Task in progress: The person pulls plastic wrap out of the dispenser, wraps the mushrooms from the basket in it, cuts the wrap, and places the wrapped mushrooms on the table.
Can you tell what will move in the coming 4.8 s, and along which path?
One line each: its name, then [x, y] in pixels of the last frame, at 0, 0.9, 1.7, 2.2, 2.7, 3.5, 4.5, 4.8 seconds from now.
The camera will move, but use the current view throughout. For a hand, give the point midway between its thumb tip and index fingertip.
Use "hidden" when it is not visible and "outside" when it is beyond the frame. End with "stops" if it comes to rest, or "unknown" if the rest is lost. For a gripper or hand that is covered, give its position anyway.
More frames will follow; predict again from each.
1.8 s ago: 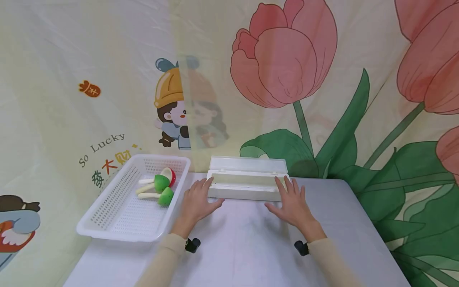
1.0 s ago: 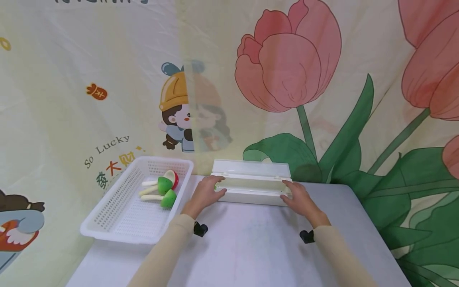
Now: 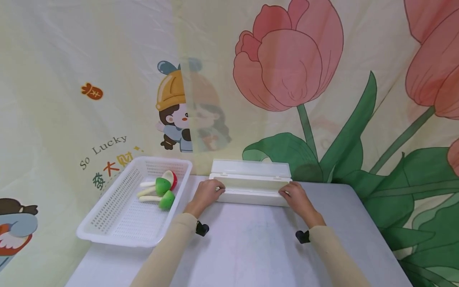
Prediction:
left hand: [223, 190] [221, 189] [221, 190] [221, 190] [220, 189] [220, 179] [220, 185] [219, 183]
right hand: [279, 194] [282, 194] [286, 189] [280, 193] [282, 191] [284, 182] [281, 189] [281, 190]

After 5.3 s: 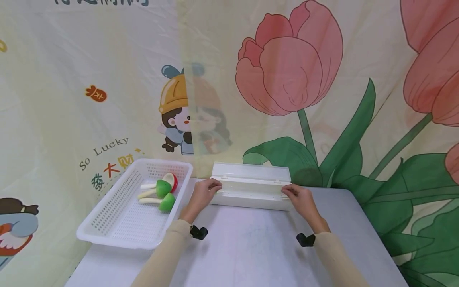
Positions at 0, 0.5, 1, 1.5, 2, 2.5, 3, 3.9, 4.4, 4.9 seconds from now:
clear plastic wrap: [251, 187] [252, 185] [253, 184] [254, 182] [253, 180] [255, 177] [256, 175] [257, 172] [257, 170] [256, 186]
left hand: [220, 187] [219, 182] [220, 179] [220, 176] [219, 173] [219, 167] [218, 163] [217, 158] [216, 155] [213, 185]
right hand: [281, 191] [284, 186] [286, 183] [289, 180] [289, 177] [293, 172] [296, 167] [299, 163] [303, 160] [306, 188]

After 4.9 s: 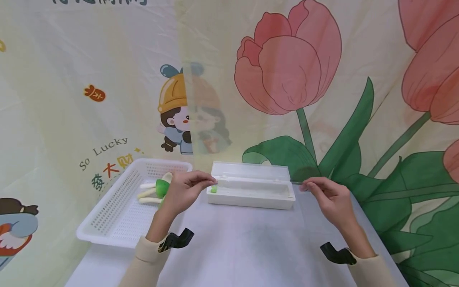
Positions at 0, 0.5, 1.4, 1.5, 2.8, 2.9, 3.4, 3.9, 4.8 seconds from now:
clear plastic wrap: [255, 185] [254, 216] [252, 232] [252, 232] [250, 234] stops
left hand: [212, 184] [211, 233] [214, 274] [213, 274] [200, 273] stops
right hand: [305, 187] [297, 233] [281, 271] [282, 273] [290, 286] [292, 286] [282, 282] [285, 283] [291, 286]

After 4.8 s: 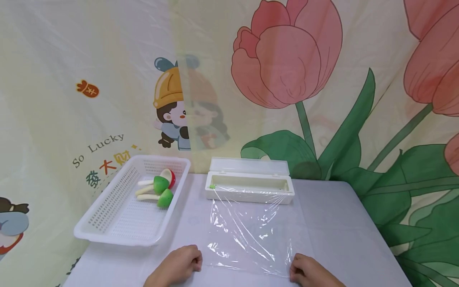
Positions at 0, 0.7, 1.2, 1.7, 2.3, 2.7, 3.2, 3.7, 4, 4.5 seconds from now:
left hand: [197, 270] [203, 249] [202, 227] [163, 192] [141, 183] [142, 187] [146, 189] [148, 189] [147, 189] [142, 186]
right hand: [290, 281] [282, 243] [283, 256] [283, 259] [281, 262] stops

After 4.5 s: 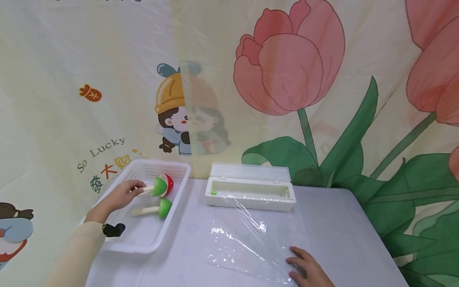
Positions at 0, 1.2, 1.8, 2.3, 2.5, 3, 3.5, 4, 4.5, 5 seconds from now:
green-capped toy mushroom: [154, 188] [198, 182] [250, 220] [257, 241] [255, 247] stops
left hand: [142, 190] [189, 184] [240, 220] [250, 241] [248, 246] [248, 250] stops
right hand: [283, 272] [285, 268] [286, 270] [286, 269] [287, 269] [297, 277] [297, 277] [298, 277] [297, 277] [295, 268]

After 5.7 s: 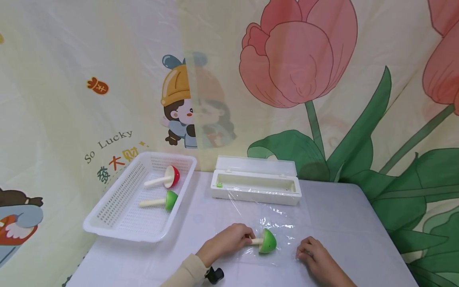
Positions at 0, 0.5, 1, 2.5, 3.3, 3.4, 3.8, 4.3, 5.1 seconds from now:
left hand: [252, 244] [252, 244] [252, 246] [237, 237] [223, 263] [222, 262] [225, 246] [230, 235] [236, 241]
right hand: [296, 258] [284, 231] [265, 228] [262, 240] [262, 238] [261, 238] [261, 239] [261, 237] [264, 233]

